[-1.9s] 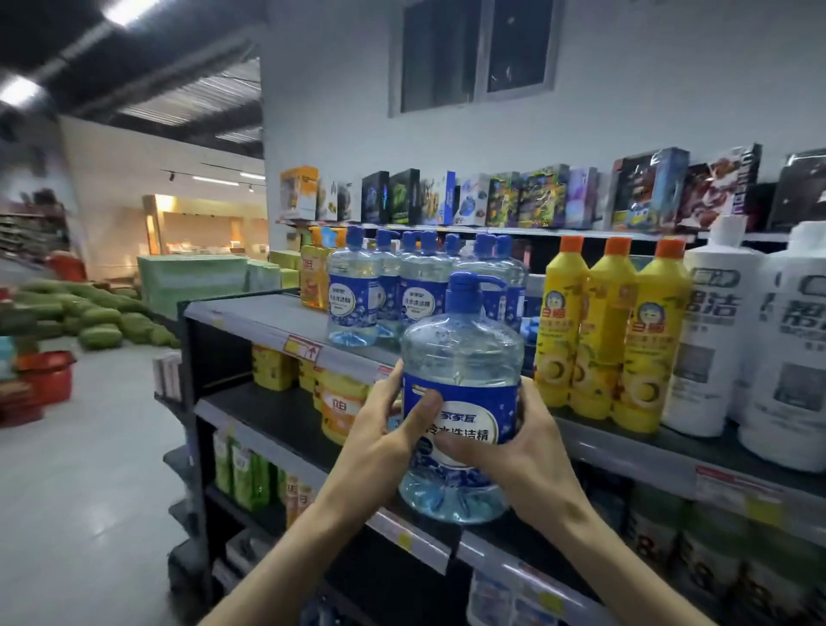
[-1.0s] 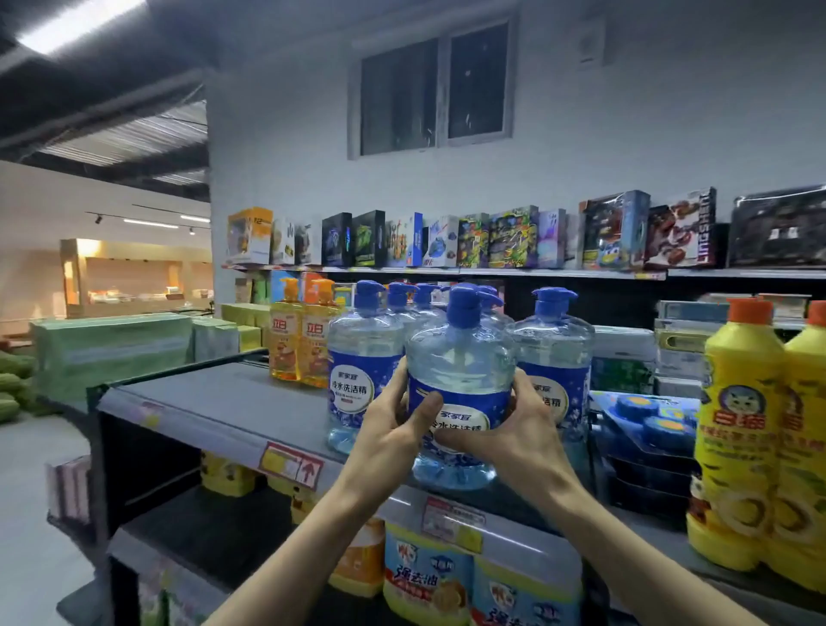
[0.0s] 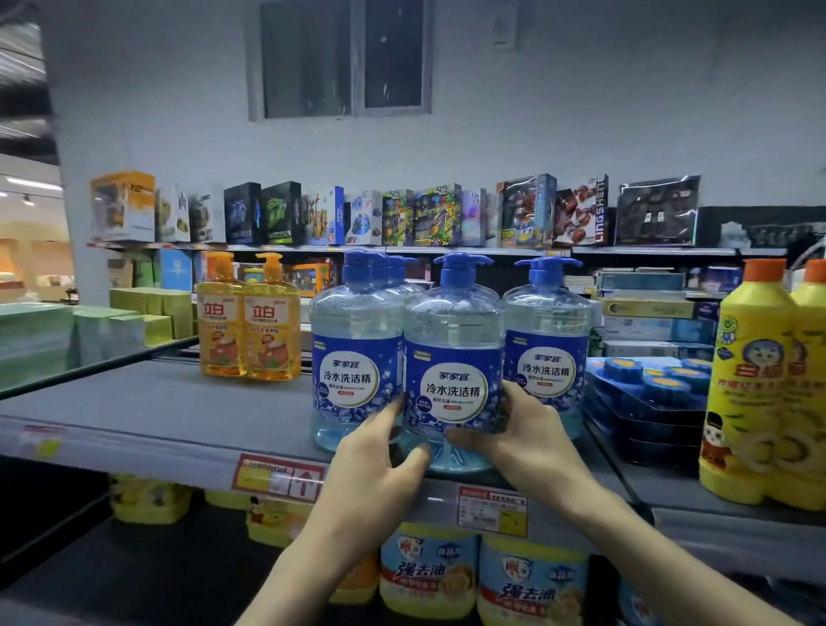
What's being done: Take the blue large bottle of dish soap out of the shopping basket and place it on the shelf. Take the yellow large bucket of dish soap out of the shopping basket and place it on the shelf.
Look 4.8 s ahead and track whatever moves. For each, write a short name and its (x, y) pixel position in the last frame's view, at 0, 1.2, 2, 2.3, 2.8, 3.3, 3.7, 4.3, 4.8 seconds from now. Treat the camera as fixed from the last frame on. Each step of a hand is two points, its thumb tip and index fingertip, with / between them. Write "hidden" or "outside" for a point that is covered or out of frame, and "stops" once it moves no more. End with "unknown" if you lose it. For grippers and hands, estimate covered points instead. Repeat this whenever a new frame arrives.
left hand: (424, 436)/(405, 380) outside/(748, 563) unknown
right hand: (445, 439)/(466, 395) outside unknown

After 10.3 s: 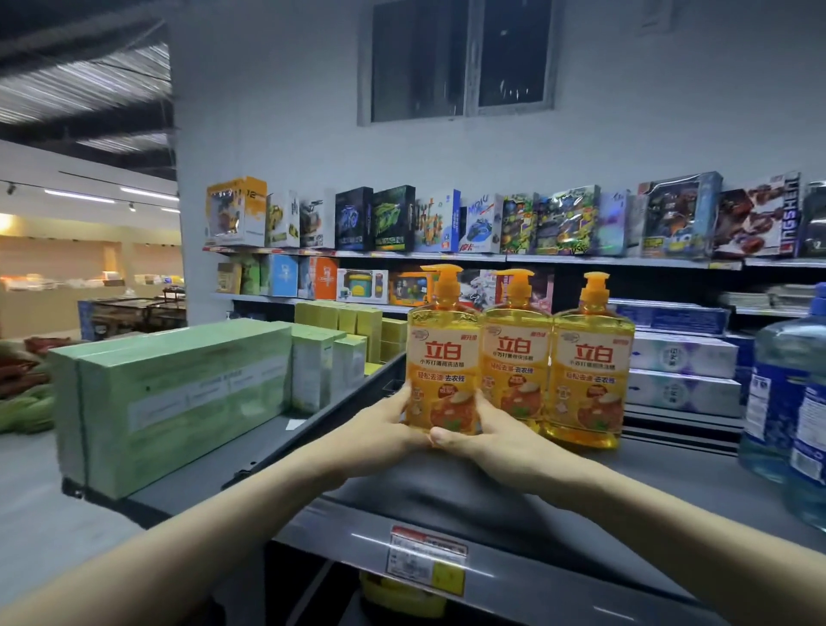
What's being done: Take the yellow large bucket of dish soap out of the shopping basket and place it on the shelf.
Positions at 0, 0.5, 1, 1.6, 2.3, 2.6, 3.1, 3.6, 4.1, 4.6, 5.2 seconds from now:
orange pump bottle of dish soap: (443, 363) (442, 352) (440, 348) (451, 352) (760, 458) hidden hidden hidden hidden hidden hidden
left hand: (446, 439)/(449, 379) (420, 432)/(439, 371) (430, 435)/(425, 362) (451, 435)/(448, 395) outside unknown
right hand: (430, 427)/(441, 379) (419, 399)/(443, 373) (432, 399)/(449, 374) (452, 413)/(464, 401) outside unknown

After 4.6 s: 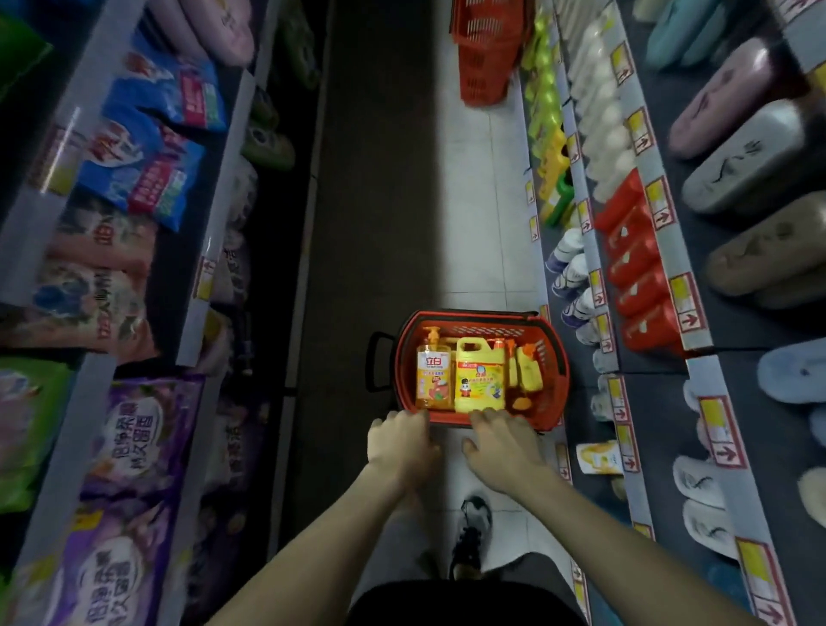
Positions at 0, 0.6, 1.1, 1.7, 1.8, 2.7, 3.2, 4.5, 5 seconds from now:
orange pump bottle of dish soap: (434, 372) (434, 372) (432, 367) (436, 370) (438, 368) (443, 301) (415, 193) outside hidden
left hand: (432, 438)/(427, 427) (419, 379)/(420, 381) (431, 380)/(419, 377) (432, 374)/(426, 369) (434, 377)/(431, 367) (432, 273)/(436, 284) (377, 151)/(396, 152) unknown
right hand: (464, 434)/(476, 419) (451, 382)/(457, 376) (438, 376)/(443, 376) (426, 367)/(441, 385) (429, 365)/(444, 378) (435, 292)/(465, 295) (403, 195)/(434, 181) outside unknown

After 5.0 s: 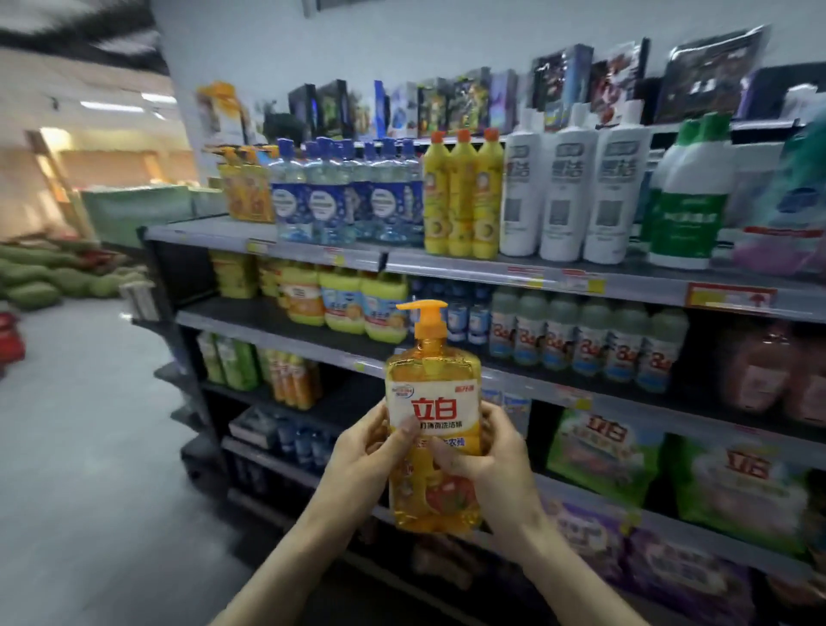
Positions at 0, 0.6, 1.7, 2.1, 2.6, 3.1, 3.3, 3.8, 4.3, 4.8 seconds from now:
orange pump bottle of dish soap: (434, 428) (233, 339) (156, 192) (178, 179) (208, 190) (214, 192) stops
left hand: (414, 416)/(426, 398) (214, 324)/(223, 315) (139, 199)/(143, 184) (163, 185)/(165, 171) (194, 177)/(201, 176) (199, 182)/(206, 181) (204, 199)/(212, 196) (209, 198)/(215, 194) (205, 205)/(214, 199) (199, 211)/(208, 210)
right hand: (424, 445)/(452, 406) (222, 346)/(250, 319) (152, 210)/(164, 177) (176, 197)/(181, 168) (201, 195)/(217, 179) (208, 200)/(224, 189) (216, 207)/(228, 199) (218, 204)/(232, 200) (217, 210)/(234, 209) (216, 210)/(234, 211)

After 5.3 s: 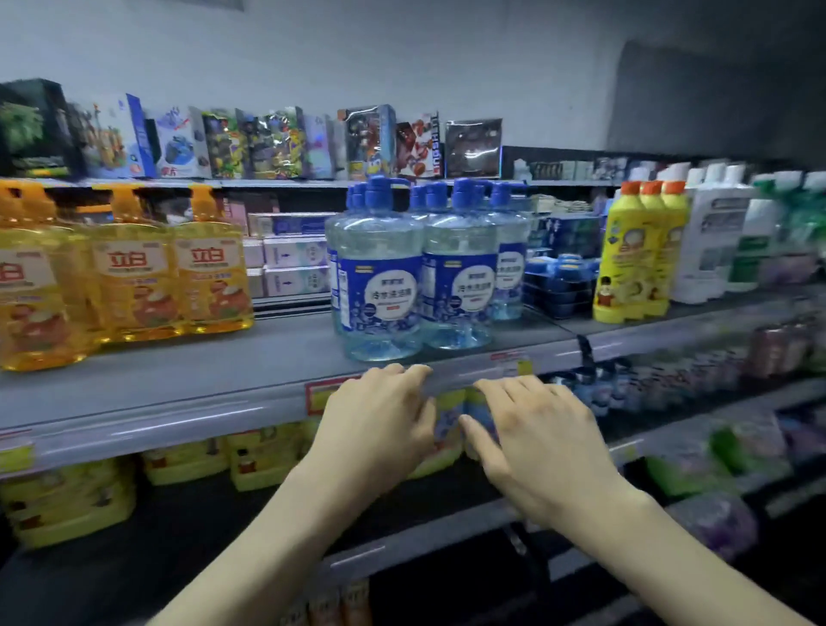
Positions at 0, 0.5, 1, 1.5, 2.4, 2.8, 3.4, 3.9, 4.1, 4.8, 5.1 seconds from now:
left hand: (436, 392)/(433, 364) (728, 540)/(702, 522) outside outside outside outside outside outside outside outside outside
right hand: (465, 421)/(484, 410) (756, 557)/(761, 552) outside outside outside outside outside outside outside outside outside

